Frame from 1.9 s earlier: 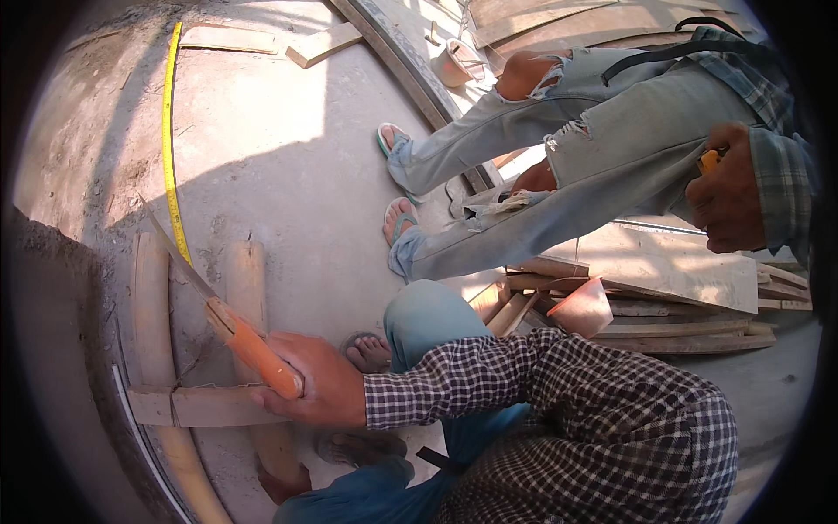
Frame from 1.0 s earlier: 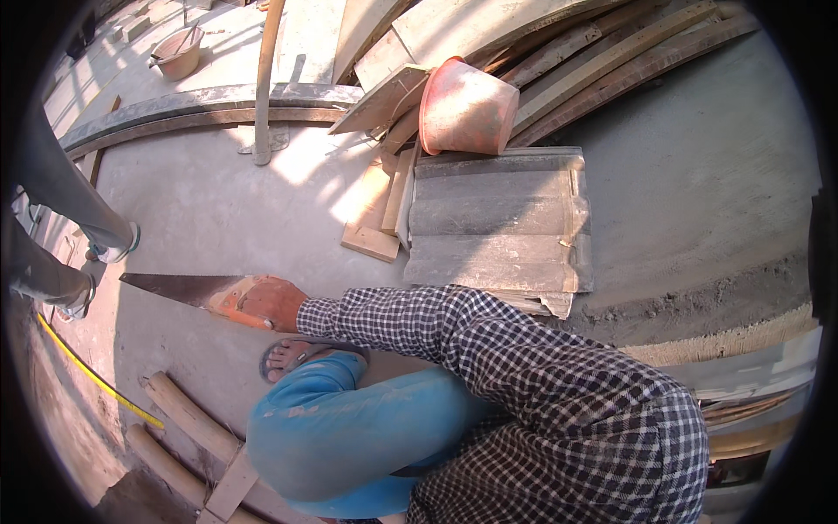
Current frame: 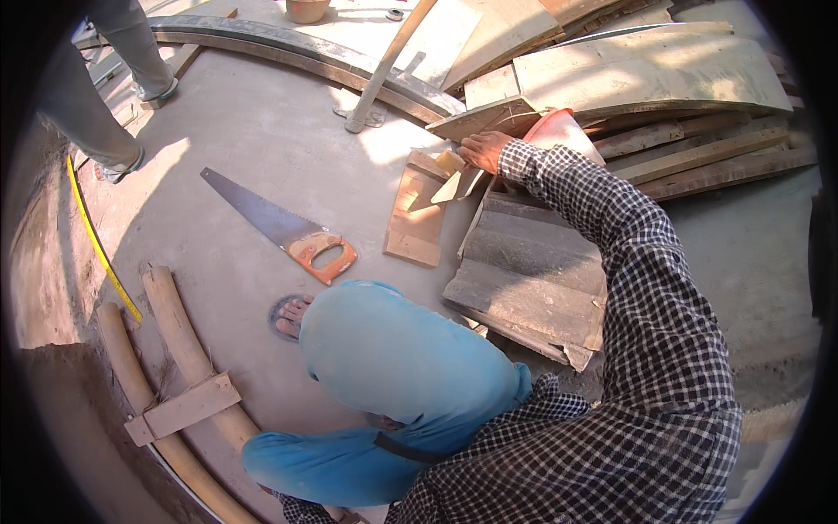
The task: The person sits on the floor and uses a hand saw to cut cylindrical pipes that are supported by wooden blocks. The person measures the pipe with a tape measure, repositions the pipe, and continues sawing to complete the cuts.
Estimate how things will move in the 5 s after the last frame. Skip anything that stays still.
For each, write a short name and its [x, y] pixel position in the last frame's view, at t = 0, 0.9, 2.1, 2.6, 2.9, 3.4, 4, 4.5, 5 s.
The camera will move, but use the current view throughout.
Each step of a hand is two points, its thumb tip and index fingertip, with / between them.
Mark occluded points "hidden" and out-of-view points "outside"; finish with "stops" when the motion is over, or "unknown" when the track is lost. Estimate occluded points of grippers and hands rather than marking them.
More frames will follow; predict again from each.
hand saw with orange handle: [285, 228] [285, 228] [285, 228] [281, 218] [274, 221] [240, 245] [249, 426] [263, 421] [248, 415]
ladder of round poles with wooden rungs: [196, 426] [224, 523] [215, 504] outside outside outside outside outside outside
plywood board with wooden batten: [484, 121] [238, 194] [266, 437] [235, 470] stops
left hand: [223, 429]/[215, 429] [273, 445]/[250, 457] [285, 450]/[253, 462] [299, 458]/[263, 467] [296, 461]/[268, 474] [295, 454]/[268, 466] [282, 468]/[271, 467] [281, 465]/[269, 468] [236, 476]/[233, 477]
right hand: [469, 162]/[467, 153] [358, 138]/[334, 121] [310, 384]/[306, 394] [344, 264]/[328, 245] [335, 265]/[317, 249] [269, 284]/[272, 270] [295, 428]/[259, 410] [304, 417]/[278, 401] [304, 417]/[273, 396]

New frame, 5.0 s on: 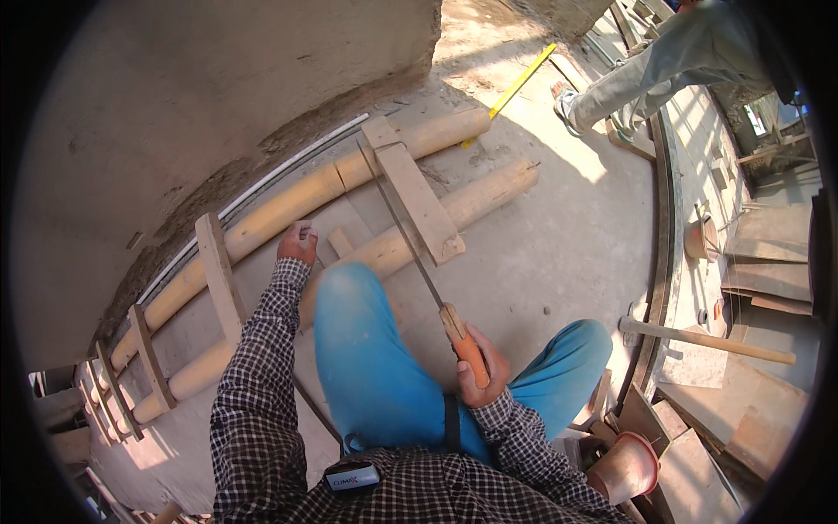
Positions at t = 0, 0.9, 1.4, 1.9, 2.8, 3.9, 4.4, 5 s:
hand saw with orange handle: [429, 282] [511, 273] [476, 246] [403, 264] [397, 283] [414, 305] [404, 303] [399, 294]
ladder of round poles with wooden rungs: [288, 255] [321, 233] [311, 254] [292, 257] [291, 259] [287, 260] [286, 263] [289, 255]
left hand: [313, 231]/[308, 224] [373, 177]/[358, 145] [378, 183]/[367, 145] [320, 273]/[318, 272] [318, 272]/[316, 273] [315, 274]/[312, 277] [318, 278]/[315, 279] [320, 271]/[317, 274]
right hand: [460, 358]/[471, 321] [515, 366]/[537, 342] [494, 357]/[525, 319] [438, 322]/[442, 287] [431, 342]/[433, 303] [461, 365]/[463, 331] [452, 366]/[453, 333] [433, 360]/[438, 325]

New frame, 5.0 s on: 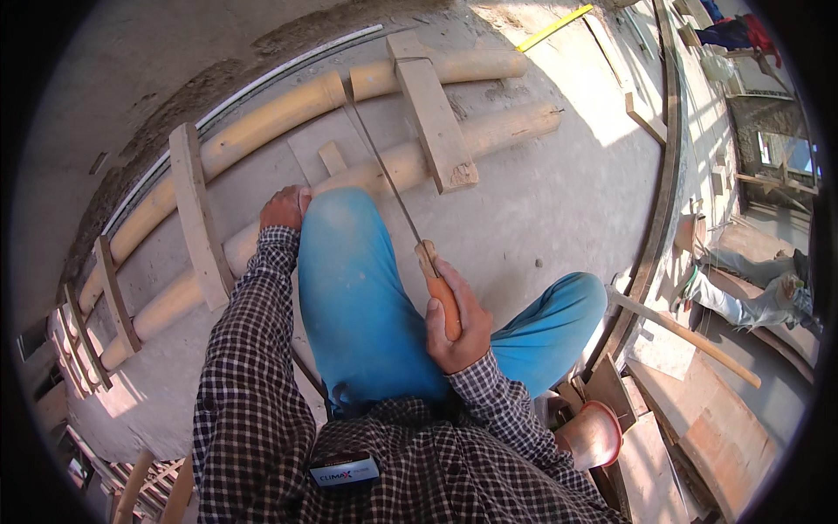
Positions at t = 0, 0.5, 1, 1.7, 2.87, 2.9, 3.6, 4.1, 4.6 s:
hand saw with orange handle: [407, 216] [407, 219] [397, 208] [391, 198] [426, 241] [414, 217] [429, 241] [426, 250] [426, 242]
right hand: [434, 298]/[444, 259] [440, 296]/[448, 255] [424, 288]/[433, 245] [416, 284]/[424, 242] [455, 304]/[461, 265] [453, 300]/[459, 261] [479, 321]/[485, 282] [458, 323]/[463, 283] [463, 323]/[471, 284]

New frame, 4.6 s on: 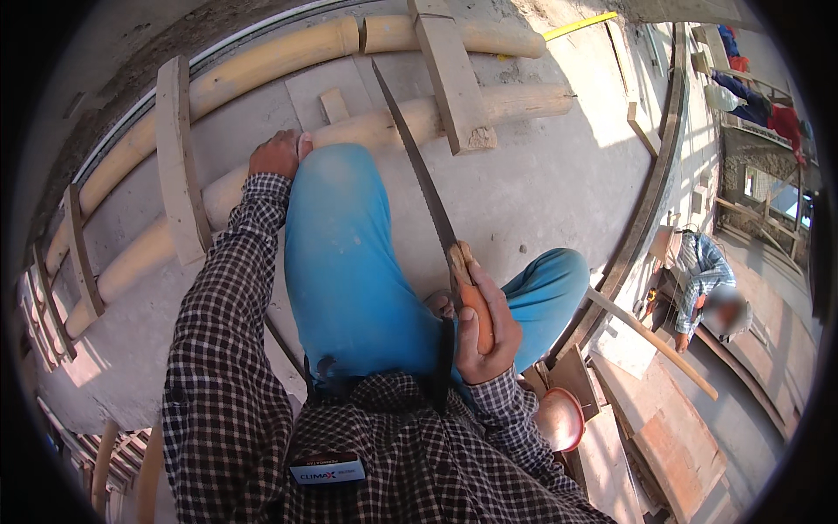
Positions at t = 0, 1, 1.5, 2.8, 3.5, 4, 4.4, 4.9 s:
hand saw with orange handle: [436, 210] [382, 105] [388, 101] [390, 89] [439, 207] [415, 156] [432, 198] [413, 144]
left hand: [302, 130]/[290, 134] [308, 137]/[294, 144] [307, 138]/[292, 142] [310, 137]/[295, 142] [308, 134]/[289, 133] [314, 146]/[295, 147] [310, 139]/[292, 142] [314, 146]/[298, 146]
right hand: [467, 300]/[478, 259] [407, 175]/[412, 137] [418, 165]/[421, 130] [424, 148]/[430, 116] [473, 301]/[481, 262] [448, 237]/[452, 203] [472, 287]/[472, 251] [452, 220]/[455, 190]

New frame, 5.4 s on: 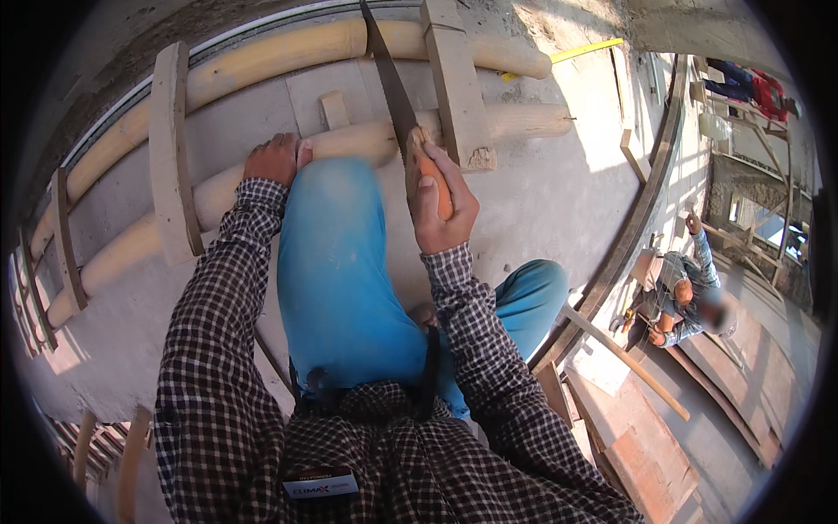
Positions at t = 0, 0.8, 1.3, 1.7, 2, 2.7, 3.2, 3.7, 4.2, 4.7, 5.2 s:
hand saw with orange handle: [401, 111] [434, 217] [422, 167] [433, 222] [429, 181] [407, 122] [414, 110] [445, 232] [443, 241] [431, 207] [414, 154]
ladder of round poles with wooden rungs: [264, 115] [262, 116] [263, 114] [260, 116] [258, 108] [307, 103] [251, 105] [263, 121] [263, 118] stops
left hand: [308, 139]/[290, 140] [301, 148]/[285, 143] [307, 143]/[289, 142] [296, 146]/[280, 145] [283, 145]/[274, 144] [288, 162]/[278, 155] [284, 130]/[274, 132] [301, 155]/[286, 149] [304, 148]/[288, 147] [309, 143]/[289, 141] [312, 141]/[291, 140]
right hand: [426, 175]/[432, 146] [466, 294]/[467, 262] [454, 251]/[459, 217] [469, 310]/[472, 276] [450, 273]/[453, 235] [396, 207]/[401, 171] [408, 188]/[419, 150] [480, 310]/[484, 272] [480, 336]/[481, 298] [460, 291]/[464, 255] [441, 226]/[444, 195]

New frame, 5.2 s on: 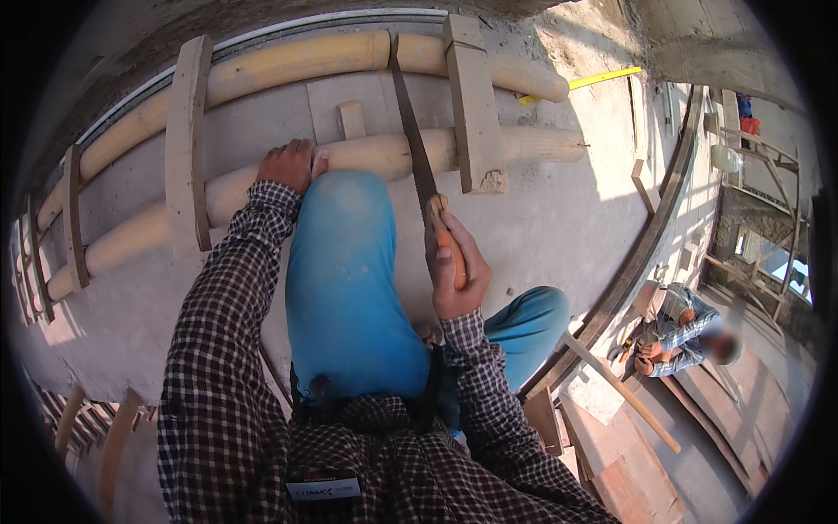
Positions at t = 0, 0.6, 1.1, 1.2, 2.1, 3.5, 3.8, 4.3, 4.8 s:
hand saw with orange handle: [423, 174] [411, 156] [408, 161] [435, 250] [432, 236] [428, 228] [407, 149] [407, 151] [408, 162]
right hand: [446, 247]/[450, 217] [431, 226]/[435, 196] [436, 234]/[439, 201] [465, 343]/[468, 307] [465, 335]/[464, 301] [464, 318]/[462, 283] [424, 214]/[425, 185] [429, 221]/[431, 192] [434, 240]/[432, 211]

